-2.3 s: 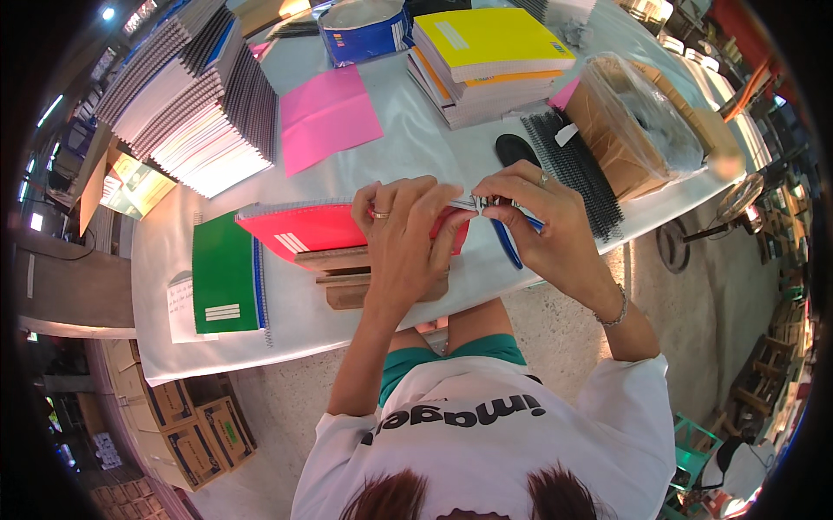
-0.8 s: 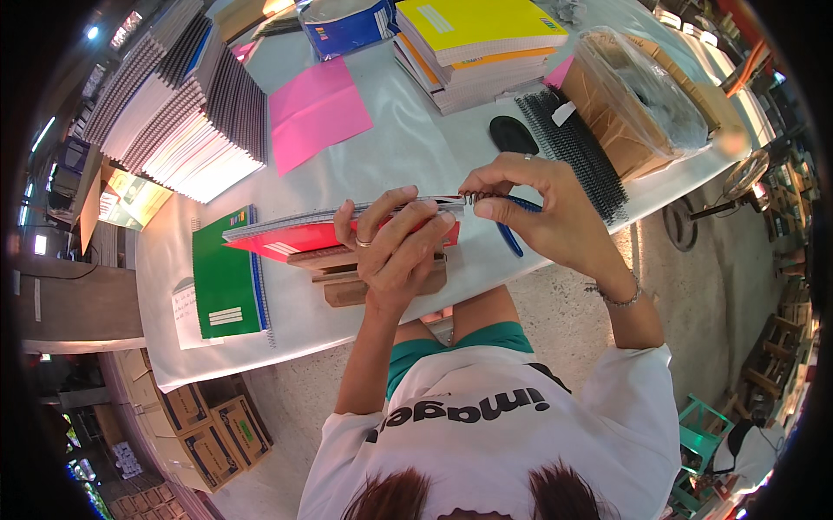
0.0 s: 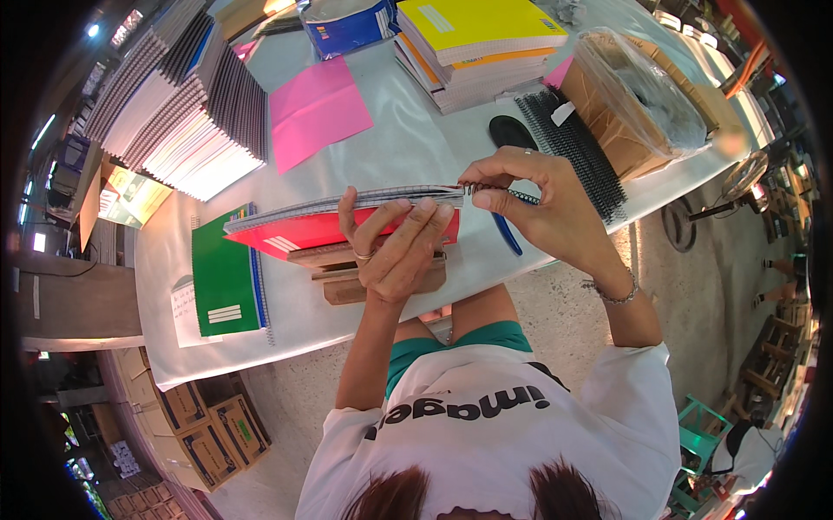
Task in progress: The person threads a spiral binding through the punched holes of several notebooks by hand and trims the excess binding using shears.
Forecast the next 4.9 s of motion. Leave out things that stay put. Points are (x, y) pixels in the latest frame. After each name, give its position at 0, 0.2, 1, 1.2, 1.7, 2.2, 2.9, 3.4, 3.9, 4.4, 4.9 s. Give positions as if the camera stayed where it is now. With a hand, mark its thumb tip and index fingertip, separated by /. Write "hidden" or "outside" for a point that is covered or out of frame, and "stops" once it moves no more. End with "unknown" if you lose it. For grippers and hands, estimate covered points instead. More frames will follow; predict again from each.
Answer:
red notebook: (328, 226) (327, 226) (330, 224) (330, 224) (326, 227) (327, 221) (339, 217) stops
black spiral coil: (518, 195) (517, 196) (519, 196) (519, 195) (518, 182) (487, 181) (488, 175) (499, 166) (506, 166) (513, 169) (523, 170)
left hand: (439, 226)/(445, 209) (437, 224)/(449, 212) (431, 216)/(445, 203) (430, 212)/(442, 200) (436, 201)/(438, 179) (453, 194)/(445, 172) (463, 189)/(453, 170) (464, 185)/(452, 170) (468, 183)/(452, 171) (468, 184)/(453, 172) (469, 188)/(456, 177)
right hand: (477, 203)/(468, 182) (477, 202)/(469, 182) (478, 203)/(466, 182) (475, 203)/(465, 180) (480, 199)/(468, 177) (485, 187)/(470, 168) (485, 183)/(467, 162) (485, 177)/(471, 154) (487, 175)/(470, 156) (489, 187)/(474, 161) (504, 184)/(482, 163)

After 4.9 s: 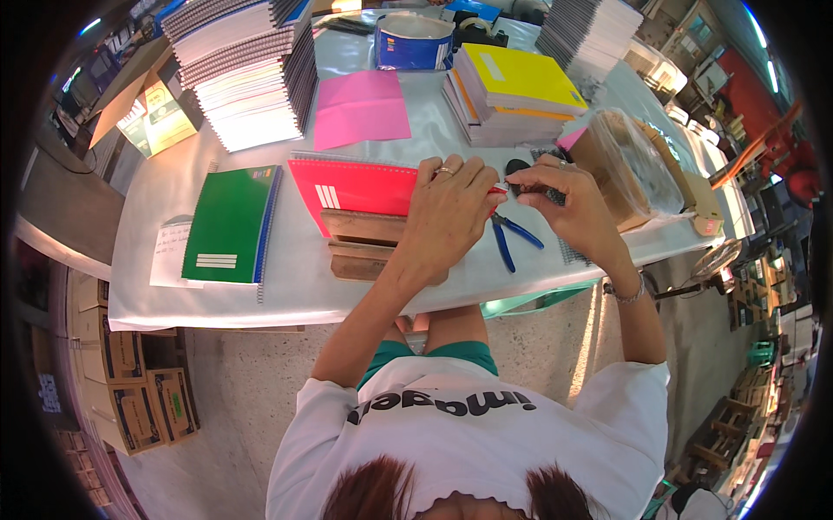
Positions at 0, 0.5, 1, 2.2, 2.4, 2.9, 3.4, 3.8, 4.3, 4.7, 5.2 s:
black spiral coil: (541, 192) (536, 199) (513, 188) (522, 188) (519, 190) (524, 192) (502, 189) (508, 185) (497, 185) hidden hidden
left hand: (498, 197)/(489, 186) (498, 199)/(490, 185) (497, 196)/(492, 180) (488, 190)/(491, 166) (492, 189)/(493, 163) (481, 191)/(464, 178) (482, 198)/(468, 182) stops
right hand: (524, 200)/(513, 180) (519, 207)/(511, 185) (515, 199)/(510, 183) (496, 186)/(504, 179) (491, 188)/(498, 180) (490, 189)/(495, 177) (494, 187)/(498, 180) (497, 188)/(500, 177) (493, 192)/(501, 179) (488, 186)/(498, 177) (491, 183)/(490, 178)

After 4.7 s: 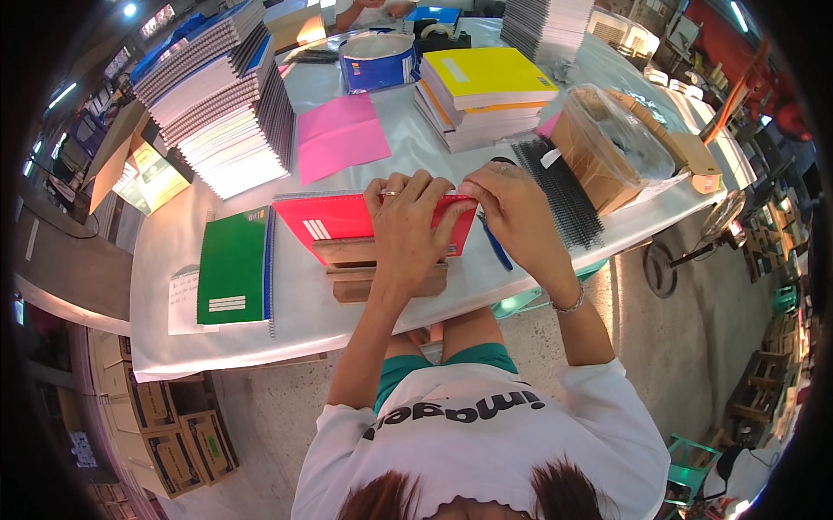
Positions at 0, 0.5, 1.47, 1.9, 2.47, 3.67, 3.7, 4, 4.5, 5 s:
black spiral coil: hidden hidden (508, 194) (521, 206) (501, 191) (478, 198) (474, 196) (475, 192) (507, 208) (510, 201)
black rubber pad: (502, 161) (500, 156) (493, 144) (478, 183) (470, 172) (465, 182) (460, 181) (458, 176) (478, 178) (475, 186)
left hand: (462, 202)/(446, 193) (464, 204)/(447, 189) (462, 210)/(426, 199) (457, 209)/(425, 200) (454, 206)/(425, 195) (463, 210)/(427, 202) (463, 208)/(427, 200) (463, 206)/(426, 195) (463, 212)/(432, 194) (459, 217)/(425, 200)
right hand: (463, 192)/(472, 181) (467, 188)/(466, 183) (490, 156)/(471, 149) (471, 159)/(454, 176) (479, 157)/(460, 166) (480, 160)/(465, 167) (480, 161)/(465, 166) (466, 170)/(456, 162) (483, 164)/(445, 170) (470, 178)/(454, 193)

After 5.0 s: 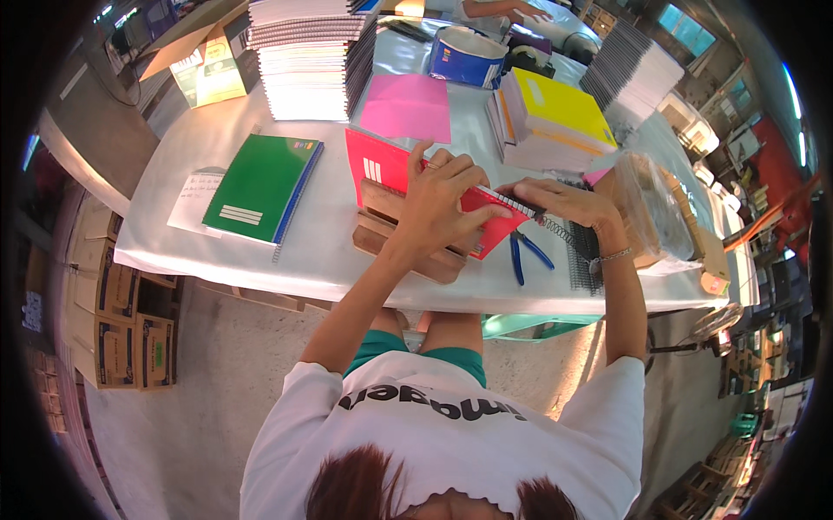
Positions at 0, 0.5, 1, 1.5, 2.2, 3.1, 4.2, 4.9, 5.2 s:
red notebook: (404, 178) (407, 175) (406, 177) (456, 198) stops
black spiral coil: (547, 222) (546, 214) (539, 201) (540, 203) (530, 191) (524, 198) (509, 179) stops
black rubber pad: (523, 196) (531, 187) (530, 183) (530, 178) (536, 184) (513, 173) (518, 141) (525, 179) (507, 161)
wooden notebook stand: (388, 231) (417, 244) stops
left hand: (501, 216)/(478, 189) (510, 213)/(489, 177) (505, 205)/(494, 165) (494, 195)/(470, 168) (490, 192)/(468, 165) (471, 185)/(443, 154) stops
right hand: (524, 186)/(501, 195) (528, 197)/(502, 185) (526, 179)/(517, 195) (534, 137)/(508, 173) (516, 177)/(510, 185) (503, 139)/(489, 169) (508, 121)/(492, 149) (483, 165)/(491, 181) (486, 135)/(477, 164)

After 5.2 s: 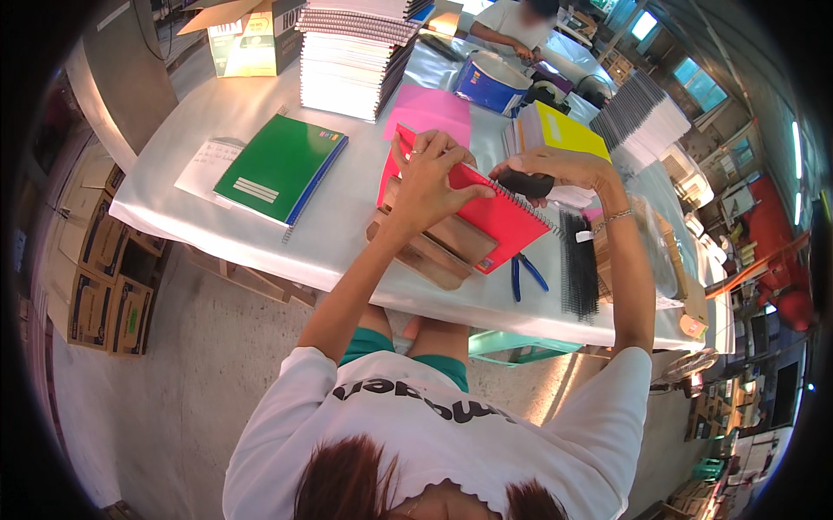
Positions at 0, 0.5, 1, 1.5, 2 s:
black spiral coil: (521, 203) (517, 211) (519, 215) (521, 229) (526, 232)
black rubber pad: (527, 183) (522, 175) (521, 177) (502, 202) (505, 194)
right hand: (514, 156)/(498, 182) (515, 141)/(486, 173) (520, 141)/(485, 173) (492, 178)/(478, 194) (545, 195)/(493, 175)

